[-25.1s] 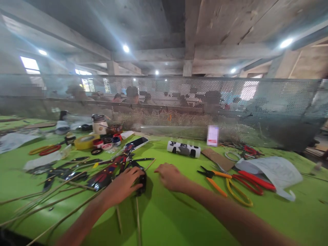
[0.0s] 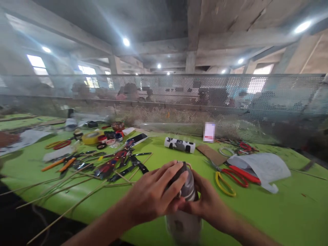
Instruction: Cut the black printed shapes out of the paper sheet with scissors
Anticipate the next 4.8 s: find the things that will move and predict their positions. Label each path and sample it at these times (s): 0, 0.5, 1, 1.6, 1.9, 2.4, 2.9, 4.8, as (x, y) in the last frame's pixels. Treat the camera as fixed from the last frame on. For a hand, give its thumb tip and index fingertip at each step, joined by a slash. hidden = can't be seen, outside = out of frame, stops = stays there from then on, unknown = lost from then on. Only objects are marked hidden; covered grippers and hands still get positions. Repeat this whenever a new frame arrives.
white bottle with dark flip lid: (183, 204) (156, 210) (157, 201) (166, 188) (165, 188) (161, 185) (164, 188) (99, 113)
left hand: (180, 195)/(186, 175) (152, 199)/(155, 171) (144, 184)/(155, 170) (152, 176)/(165, 160) (147, 176)/(156, 156) (148, 177)/(153, 158) (146, 180)/(156, 170) (105, 110)/(98, 109)
right hand: (177, 206)/(176, 170) (145, 215)/(146, 188) (144, 202)/(147, 182) (155, 184)/(162, 167) (155, 186)/(163, 164) (155, 188)/(165, 165) (162, 199)/(163, 170) unknown

